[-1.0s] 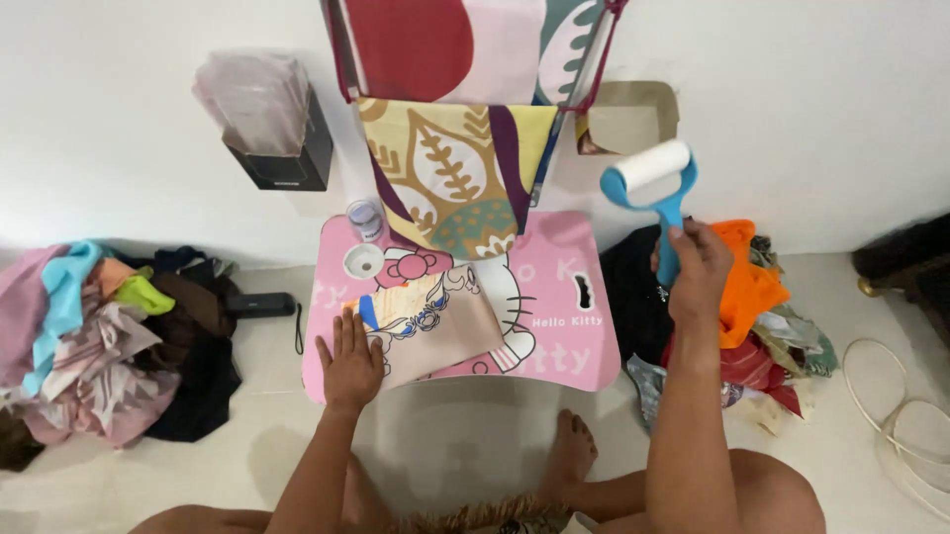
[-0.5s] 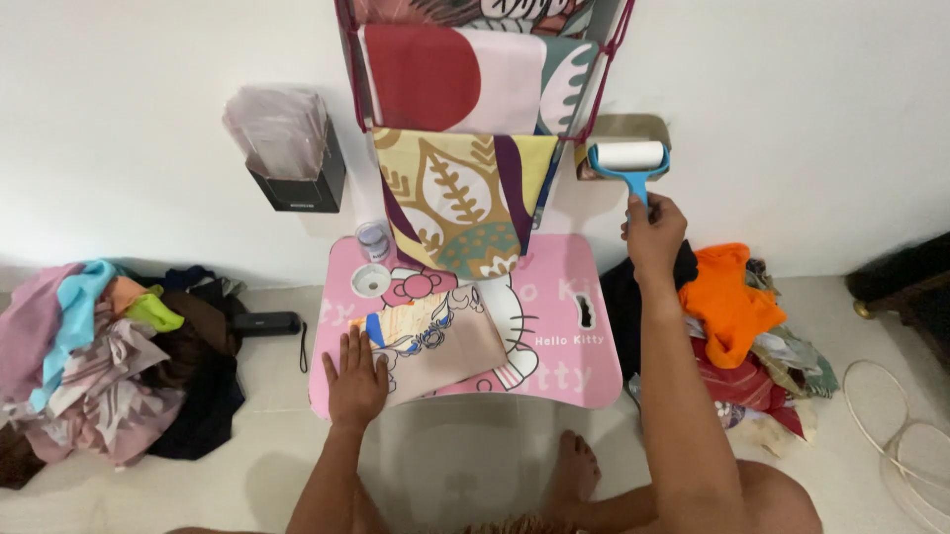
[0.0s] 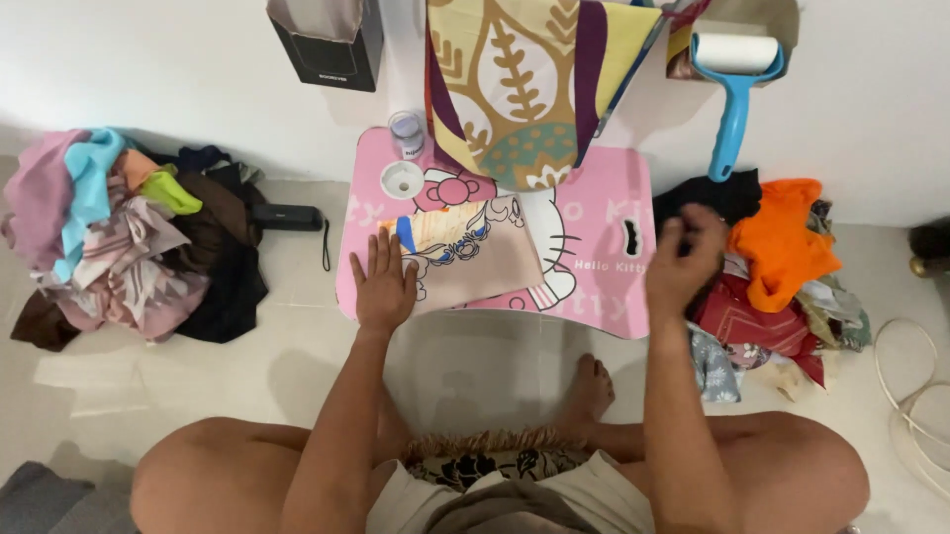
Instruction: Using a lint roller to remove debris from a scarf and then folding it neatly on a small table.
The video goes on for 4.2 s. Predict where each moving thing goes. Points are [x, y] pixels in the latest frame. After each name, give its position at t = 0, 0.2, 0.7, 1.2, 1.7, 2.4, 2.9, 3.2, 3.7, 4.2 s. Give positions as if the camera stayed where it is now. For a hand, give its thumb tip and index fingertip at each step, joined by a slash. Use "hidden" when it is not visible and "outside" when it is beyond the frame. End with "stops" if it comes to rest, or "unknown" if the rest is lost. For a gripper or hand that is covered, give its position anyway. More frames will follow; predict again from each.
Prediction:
folded orange, blue and beige patterned scarf: [463, 252] [467, 258] [468, 269] [481, 280] [506, 262] [494, 243] stops
left hand: [415, 263]/[396, 237] [414, 271]/[404, 241] [423, 318]/[442, 287] [423, 326]/[442, 300] [424, 226]/[421, 195] [456, 257]/[436, 223] [455, 260]/[430, 230] [452, 264]/[425, 235] stops
right hand: [674, 220]/[689, 206] [531, 285]/[524, 261] [526, 310]/[507, 281] [558, 309]/[540, 292] [572, 217]/[583, 199] [538, 248]/[568, 218] [551, 265]/[569, 255] [552, 257]/[568, 252] [467, 286]/[473, 253] [559, 266]/[570, 240]

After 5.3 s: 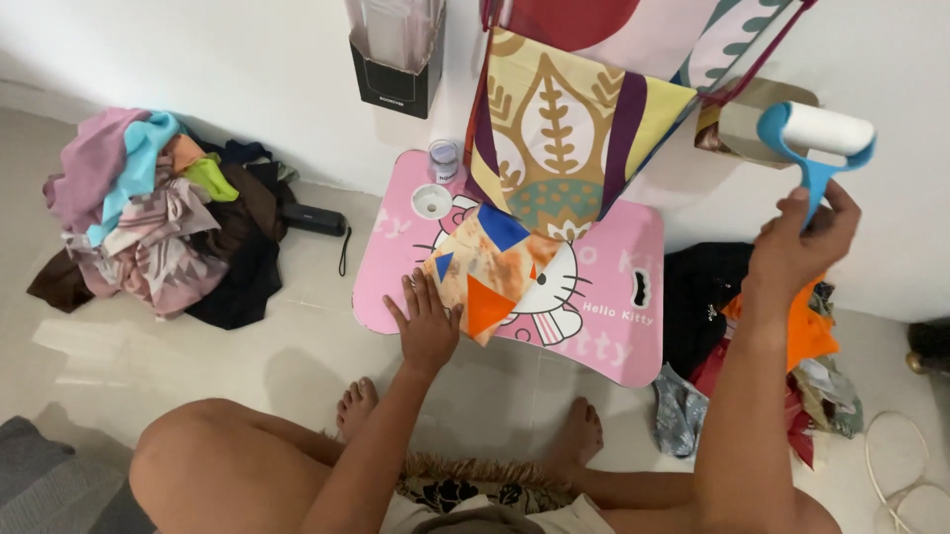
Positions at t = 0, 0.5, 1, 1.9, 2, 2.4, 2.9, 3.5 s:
blue lint roller: [818, 159] [515, 291] [459, 238] [448, 255] [439, 251] [504, 240] [461, 270] [550, 277]
folded orange, blue and beige patterned scarf: [488, 268] [473, 257] [469, 261] [473, 270] stops
left hand: [460, 304]/[425, 275] [463, 304]/[426, 273] [463, 306]/[424, 274] [421, 286]/[409, 253] [422, 287]/[411, 255] [424, 286]/[410, 256] [424, 285]/[410, 257] [427, 276]/[415, 247]
right hand: [803, 193]/[822, 182] [526, 311]/[526, 288] [475, 252]/[473, 233] [468, 258]/[472, 251] [455, 254]/[458, 244] [520, 241]/[524, 232] [476, 269]/[480, 259] [567, 282]/[572, 274]

